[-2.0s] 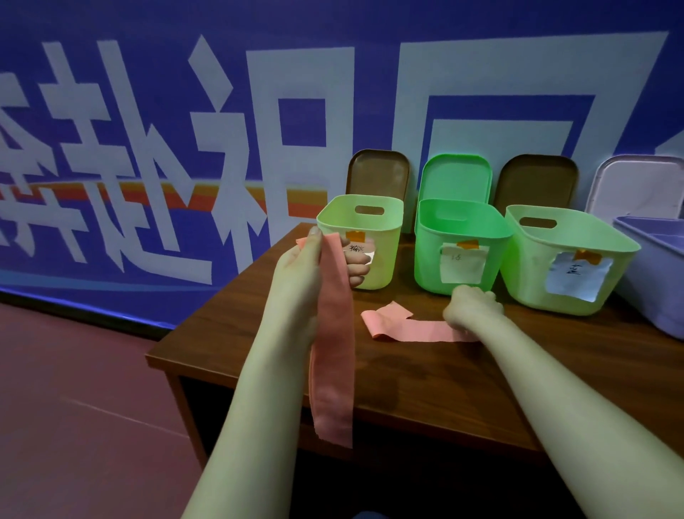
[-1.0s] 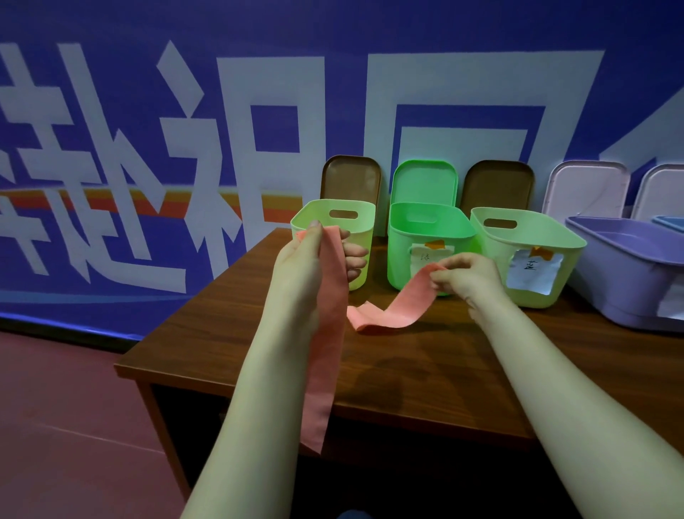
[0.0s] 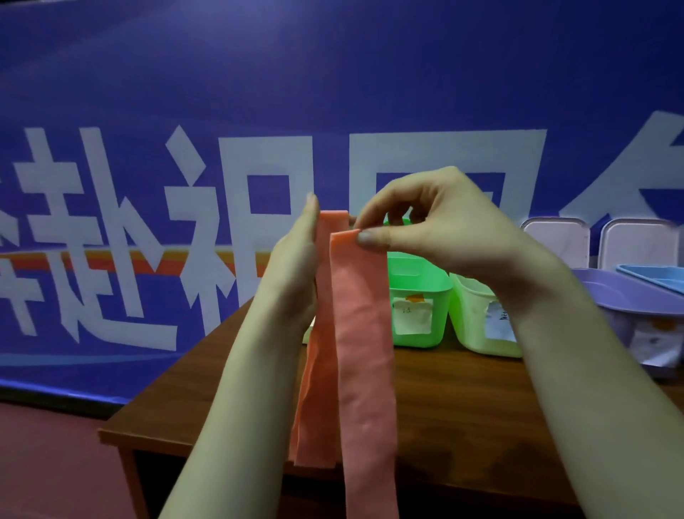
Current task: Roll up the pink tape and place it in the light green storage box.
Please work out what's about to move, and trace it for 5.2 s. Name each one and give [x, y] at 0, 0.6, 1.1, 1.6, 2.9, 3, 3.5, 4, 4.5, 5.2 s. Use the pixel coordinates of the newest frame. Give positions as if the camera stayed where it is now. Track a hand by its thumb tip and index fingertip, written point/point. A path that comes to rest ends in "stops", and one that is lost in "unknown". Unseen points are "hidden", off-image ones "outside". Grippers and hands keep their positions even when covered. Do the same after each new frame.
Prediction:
bundle of pink tape strips: [323, 342] [344, 347] [344, 354] [366, 340] [381, 320] [383, 324] [369, 335] [397, 343] [381, 318] [382, 307]
single pink tape strip: [366, 369] [361, 353] [353, 359] hidden hidden hidden hidden hidden hidden hidden
left hand: [315, 193]/[359, 226] [323, 200]/[394, 238] [323, 204]/[397, 252] [359, 247]/[365, 235] [337, 193]/[367, 217] [349, 189]/[370, 228] [373, 231]/[373, 235] [381, 250]/[379, 231] [384, 268]/[385, 235] [370, 234]/[381, 248]
right hand: [355, 239]/[354, 232] [354, 225]/[359, 218] [355, 235]/[352, 227] [374, 234]/[367, 218] [385, 235]/[387, 219] [385, 239]/[384, 221] [401, 238]/[384, 227] [398, 254]/[388, 235] [401, 236]/[372, 251] [391, 263]/[388, 237]

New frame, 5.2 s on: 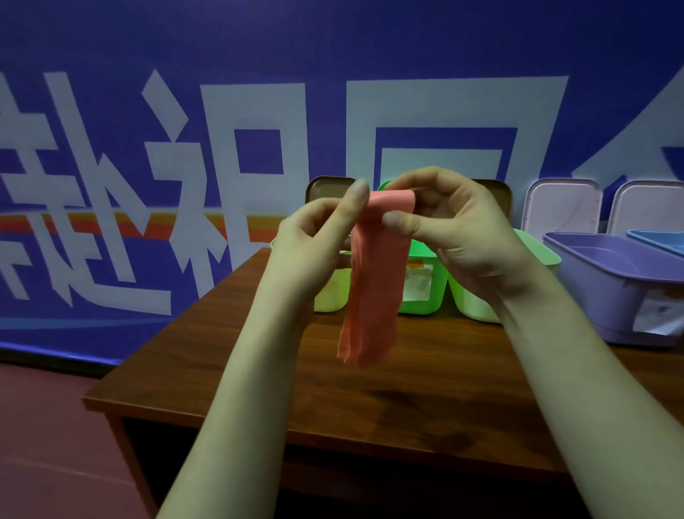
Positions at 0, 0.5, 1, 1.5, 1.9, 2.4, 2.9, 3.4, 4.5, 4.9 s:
bundle of pink tape strips: [377, 273] [377, 295] [373, 280] [378, 276] [377, 268] [367, 264] [377, 265] [374, 253] [378, 232] [368, 228]
left hand: [365, 186]/[378, 204] [371, 202]/[365, 201] [367, 217]/[354, 194] [362, 229]/[355, 189] [363, 198]/[360, 199] [366, 210]/[353, 200] [370, 241]/[355, 192] [367, 205]/[361, 207] [375, 218]/[353, 195] [363, 218]/[348, 204]
right hand: [389, 221]/[387, 191] [381, 231]/[379, 188] [385, 209]/[367, 200] [389, 225]/[380, 195] [386, 238]/[382, 195] [389, 207]/[365, 206] [388, 212]/[377, 207] [381, 241]/[377, 197] [392, 225]/[384, 195] [383, 245]/[378, 201]

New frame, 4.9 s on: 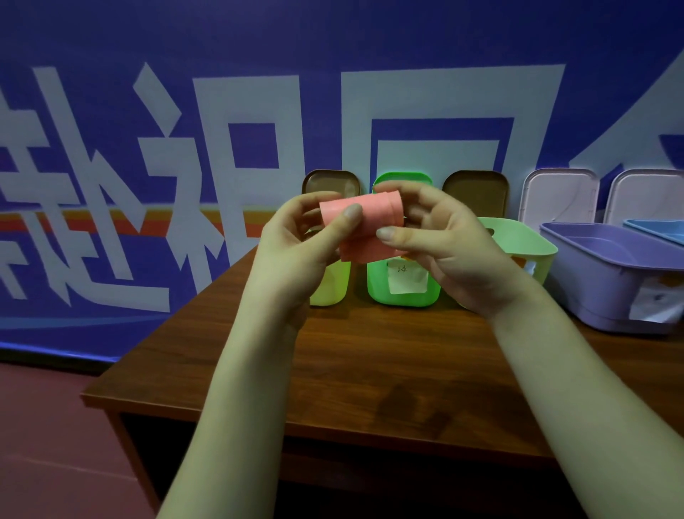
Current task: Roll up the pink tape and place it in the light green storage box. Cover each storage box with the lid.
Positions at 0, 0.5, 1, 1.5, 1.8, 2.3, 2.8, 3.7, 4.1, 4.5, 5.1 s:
bundle of pink tape strips: [362, 219] [367, 222] [360, 269] [334, 200] [329, 136] [303, 45] [308, 189] [319, 254] [320, 254] [320, 247] [319, 248]
left hand: [357, 209]/[342, 196] [366, 241]/[344, 184] [347, 273]/[335, 243] [326, 201]/[314, 192] [322, 139]/[313, 136] [295, 47]/[283, 55] [304, 191]/[298, 201] [313, 256]/[316, 266] [315, 256]/[317, 264] [304, 241]/[314, 254] [307, 220]/[317, 236]
right hand: [378, 236]/[372, 192] [388, 216]/[371, 205] [371, 267]/[361, 248] [339, 198]/[336, 193] [334, 141]/[330, 137] [306, 49]/[306, 50] [309, 188]/[313, 186] [316, 250]/[317, 256] [315, 252]/[320, 258] [329, 245]/[324, 244] [331, 218]/[327, 224]

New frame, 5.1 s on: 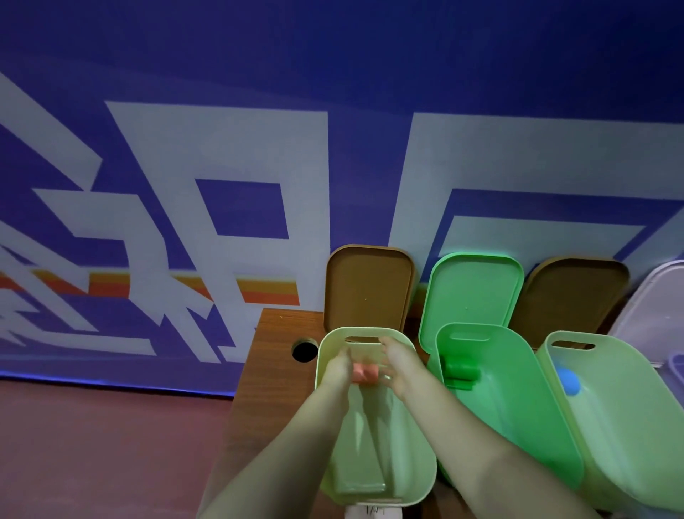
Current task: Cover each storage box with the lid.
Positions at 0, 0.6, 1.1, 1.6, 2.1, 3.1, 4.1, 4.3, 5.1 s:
brown plastic lid: [369, 291] [369, 291] [369, 291] [368, 290] [369, 296] [375, 407] stops
left hand: [345, 347]/[357, 360] [342, 293]/[353, 308] [322, 256]/[320, 268] [323, 254]/[331, 267] [313, 269]/[305, 286] [331, 433]/[310, 410] [320, 434]/[308, 410] [320, 440]/[302, 414] [343, 412]/[333, 362]
right hand: [379, 341]/[373, 346] [407, 270]/[402, 278] [403, 271]/[413, 270] [399, 271]/[403, 267] [418, 277]/[422, 290] [423, 468]/[434, 415] [420, 470]/[432, 426] [415, 469]/[432, 428] [384, 437]/[407, 385]

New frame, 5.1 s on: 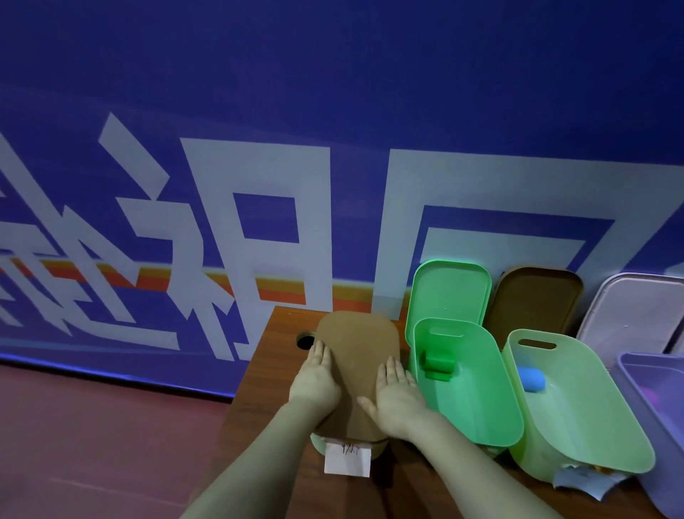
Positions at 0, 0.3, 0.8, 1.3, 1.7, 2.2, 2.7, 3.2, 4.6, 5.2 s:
green plastic lid: [448, 301] [448, 301] [448, 301] [448, 301] [448, 301] [448, 301] [448, 301] [449, 291] [468, 372] [466, 379]
left hand: [330, 373]/[326, 336] [325, 359]/[324, 356] [338, 345]/[347, 305] [345, 350]/[357, 312] [343, 349]/[355, 313] [401, 306]/[395, 293] [426, 273]/[404, 273] [431, 252]/[413, 264] [447, 392]/[415, 380] [439, 405]/[408, 387]
right hand: [361, 393]/[384, 358] [362, 390]/[384, 359] [378, 346]/[381, 322] [377, 352]/[380, 319] [383, 346]/[381, 319] [462, 319]/[466, 307] [486, 285]/[496, 269] [488, 279]/[491, 272] [507, 411]/[519, 391] [507, 422]/[518, 395]

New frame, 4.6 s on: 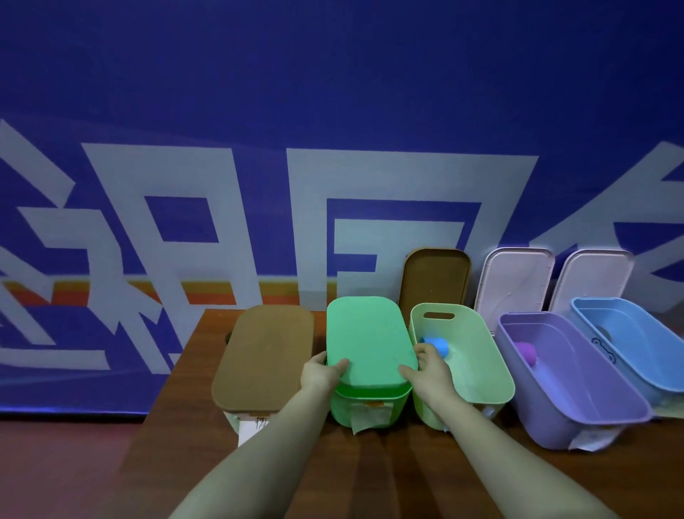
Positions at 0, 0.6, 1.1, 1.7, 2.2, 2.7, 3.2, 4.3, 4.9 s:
left hand: [349, 360]/[326, 356] [345, 374]/[322, 363] [337, 372]/[320, 350] [359, 337]/[333, 312] [361, 320]/[350, 297] [365, 320]/[354, 300] [364, 301]/[358, 292] [424, 260]/[400, 263] [425, 246]/[406, 261]
right hand: [400, 370]/[412, 352] [400, 379]/[412, 356] [400, 381]/[410, 361] [382, 342]/[395, 320] [374, 321]/[378, 302] [375, 321]/[377, 304] [395, 304]/[400, 297] [472, 272]/[476, 264] [482, 248]/[473, 255]

